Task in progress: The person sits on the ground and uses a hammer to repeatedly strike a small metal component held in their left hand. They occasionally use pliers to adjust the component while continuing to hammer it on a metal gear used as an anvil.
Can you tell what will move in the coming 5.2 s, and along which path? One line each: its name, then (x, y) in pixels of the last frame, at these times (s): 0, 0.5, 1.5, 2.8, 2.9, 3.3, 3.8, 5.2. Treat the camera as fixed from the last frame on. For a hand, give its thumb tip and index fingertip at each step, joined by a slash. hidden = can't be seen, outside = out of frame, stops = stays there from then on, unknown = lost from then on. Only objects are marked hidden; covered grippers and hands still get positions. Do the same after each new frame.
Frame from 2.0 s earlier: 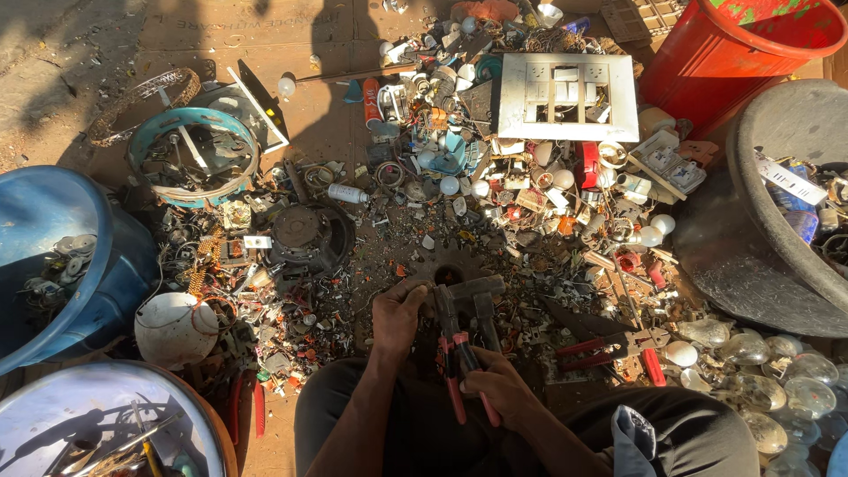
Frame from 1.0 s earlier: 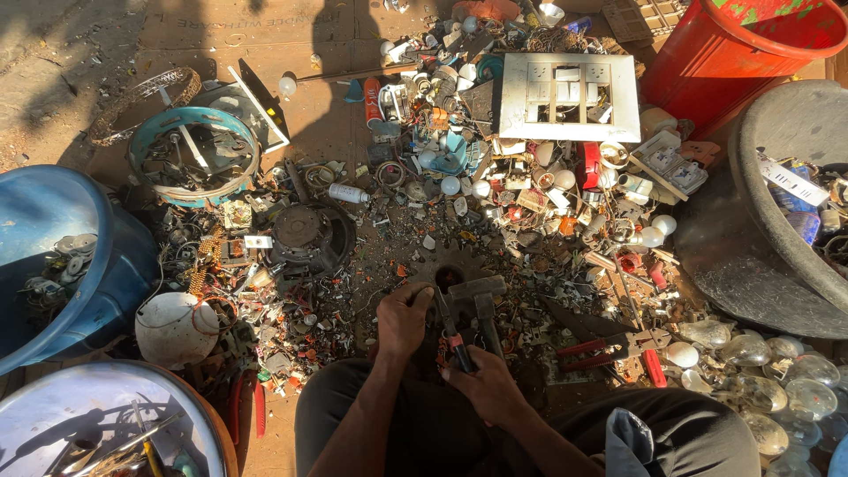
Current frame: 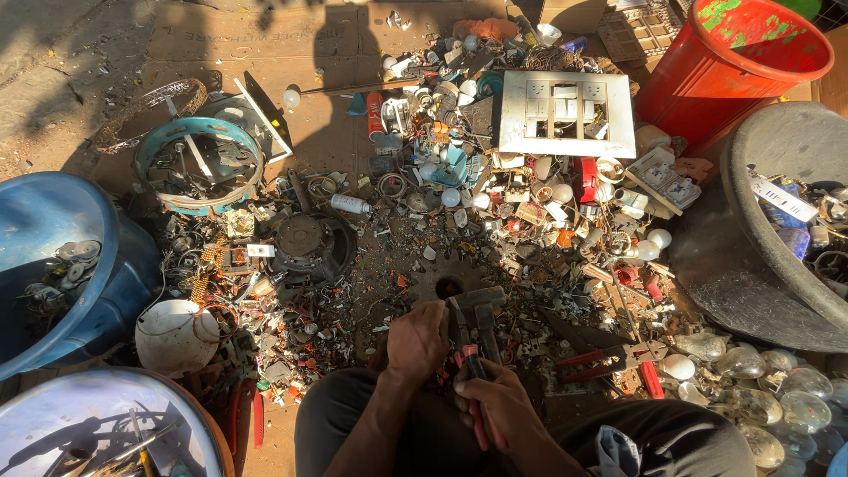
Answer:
red-handled pliers: (470, 360) (461, 351) (454, 350) (485, 362) (487, 366) (477, 384) (453, 408) (465, 386)
small metal component: (444, 309) (433, 306) (428, 308) (415, 309) (411, 308) (417, 318) (431, 324) (441, 319)
left hand: (444, 310)/(441, 309) (430, 304)/(442, 306) (432, 306)/(439, 304) (394, 302)/(403, 300) (388, 300)/(396, 299) (376, 303)/(390, 296) (387, 302)/(403, 298) (435, 319)/(445, 317)
right hand: (461, 385)/(462, 383) (462, 393)/(464, 384) (453, 388)/(453, 382) (490, 386)/(478, 374) (491, 392)/(480, 383) (483, 420)/(478, 415) (479, 442)/(449, 418) (480, 428)/(465, 408)

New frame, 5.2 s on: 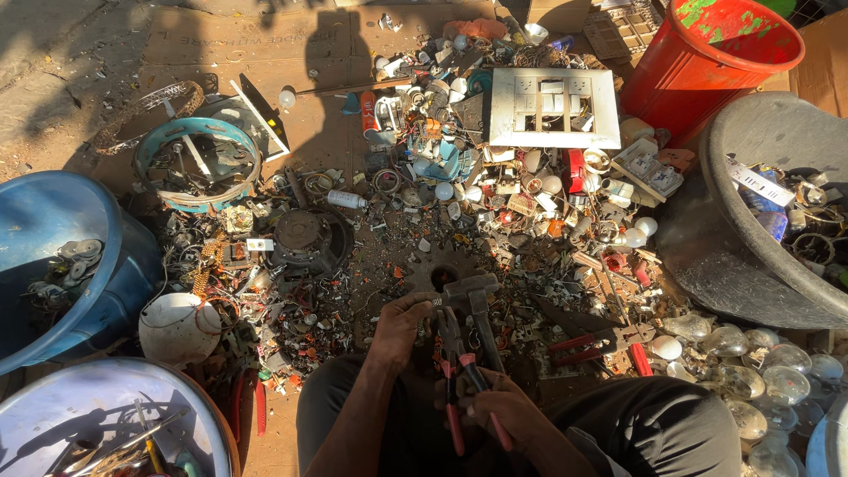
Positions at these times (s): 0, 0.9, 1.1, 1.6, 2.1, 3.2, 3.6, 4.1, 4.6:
red-handled pliers: (458, 366) (467, 356) (465, 357) (460, 361) (460, 361) (463, 355) (466, 353) (470, 363) (476, 365)
small metal component: (435, 303) (444, 313) (441, 315) (435, 315) (436, 315) (442, 317) (436, 324) hidden hidden
left hand: (429, 304)/(438, 302) (442, 314)/(443, 316) (440, 316)/(441, 319) (435, 318)/(436, 321) (436, 320)/(434, 322) (441, 318)/(444, 321) (435, 332)/(436, 326) (408, 368)/(398, 363) (430, 348)/(438, 329)
right hand: (474, 404)/(459, 386) (470, 395)/(464, 384) (468, 397)/(463, 385) (467, 400)/(460, 390) (464, 396)/(460, 390) (446, 369)/(447, 376) (456, 365)/(465, 354) (477, 380)/(485, 374) (480, 398)/(462, 384)

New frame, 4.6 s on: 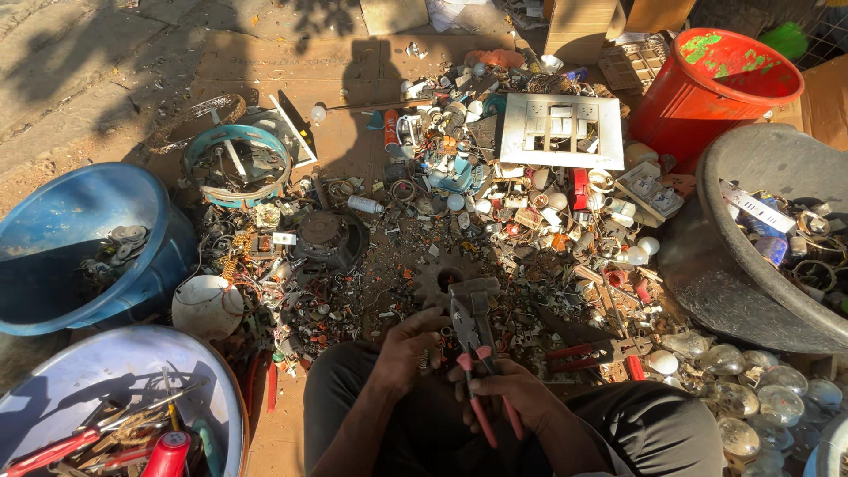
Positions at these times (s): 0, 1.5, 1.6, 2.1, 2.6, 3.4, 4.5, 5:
red-handled pliers: (477, 360) (468, 394) stops
left hand: (434, 335)/(442, 318) (455, 331)/(495, 334) (414, 304)/(452, 305) (422, 301)/(420, 301) stops
right hand: (476, 381)/(461, 371) (520, 347)/(493, 348) (532, 346)/(505, 350) (690, 260)/(669, 262) (520, 266)/(524, 260) (519, 294)/(518, 281) (518, 289)/(505, 275) (545, 321)/(536, 307)

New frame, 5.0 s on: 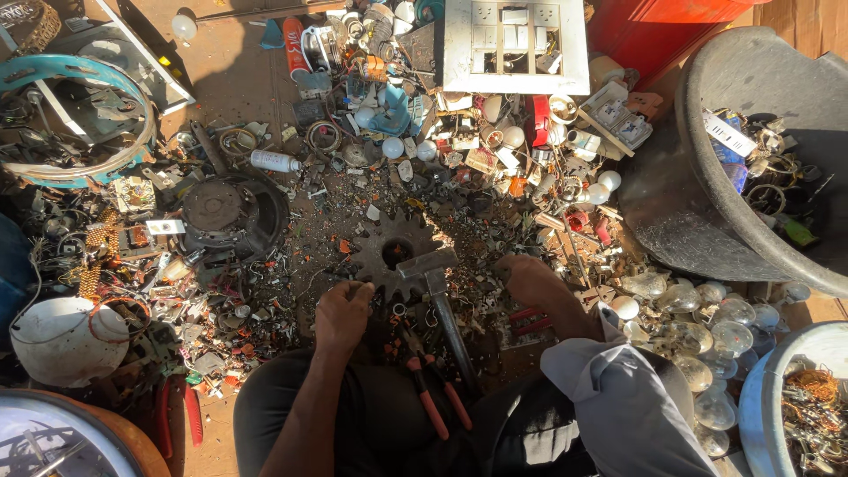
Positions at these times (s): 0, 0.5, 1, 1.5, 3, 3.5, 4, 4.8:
small metal component: hidden hidden hidden hidden (404, 304) (444, 380) (446, 388) (414, 362)
left hand: (369, 286)/(366, 290) (369, 286)/(366, 289) (369, 286)/(365, 291) (371, 287)/(368, 291) (397, 303)/(402, 295) (427, 382)/(444, 371) (431, 398)/(443, 381) (404, 370)/(420, 361)
right hand: (504, 285)/(492, 268) (511, 288)/(500, 279) (495, 286)/(480, 277) (471, 310)/(449, 276) (479, 314)/(471, 302) (460, 390)/(457, 370) (468, 397)/(459, 379) (458, 377)/(440, 380)

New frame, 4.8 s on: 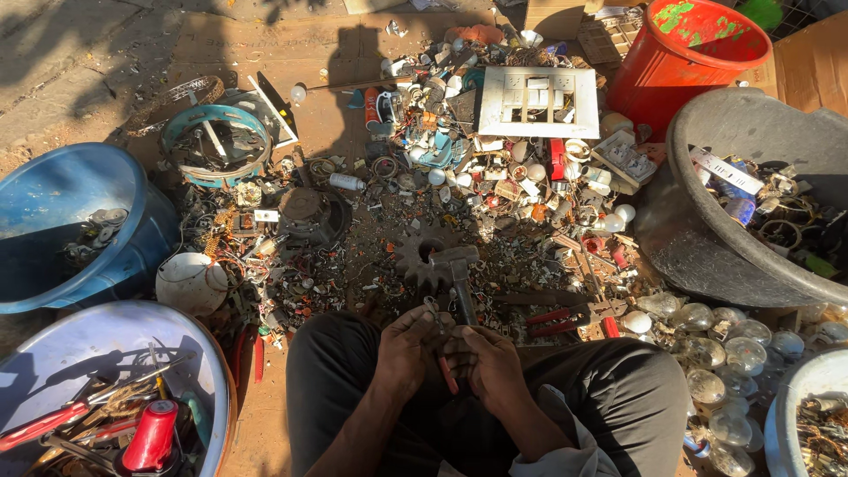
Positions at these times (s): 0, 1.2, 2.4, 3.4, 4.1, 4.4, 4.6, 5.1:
metal hammer: (462, 284) (462, 284) (446, 265) (447, 258) (436, 269) (457, 256) (431, 273) (431, 270)
small metal component: (435, 313) (434, 320) (394, 271) (396, 272) stops
left hand: (426, 315)/(439, 312) (429, 321)/(438, 323) (396, 271)/(396, 274) stops
right hand: (468, 330)/(454, 334) (443, 345)/(444, 344) (443, 284)/(451, 274) (433, 273)/(445, 249) (438, 287)/(450, 260) (437, 269)/(450, 244) (435, 288)/(448, 265) (439, 290)/(446, 264)

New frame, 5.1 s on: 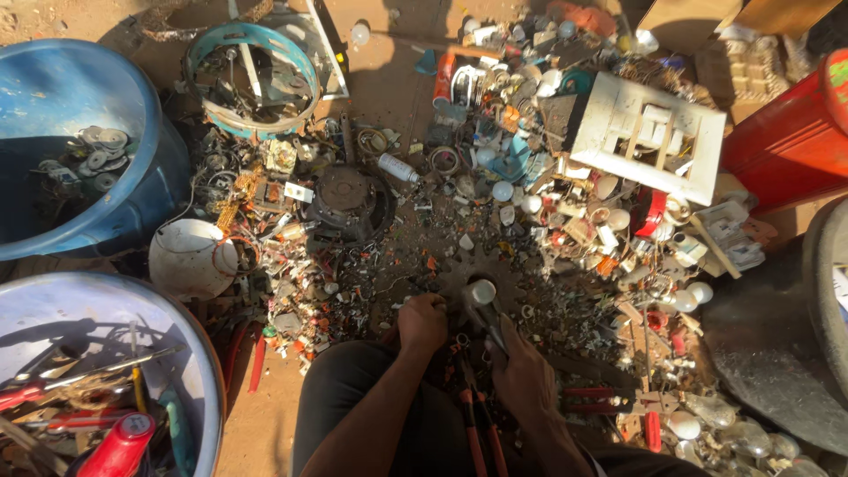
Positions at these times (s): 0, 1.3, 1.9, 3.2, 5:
metal hammer: (492, 321) (558, 330) (523, 316) (519, 339) (519, 339)
small metal component: (441, 305) (441, 302) (444, 299) (484, 372) hidden
left hand: (445, 304)/(446, 302) (446, 304)/(444, 301) (445, 302)/(445, 299) (488, 371)/(495, 366) (493, 399)/(509, 404)
right hand: (495, 348)/(510, 317) (524, 344)/(537, 321) (509, 340)/(528, 311) (551, 364)/(543, 360) outside

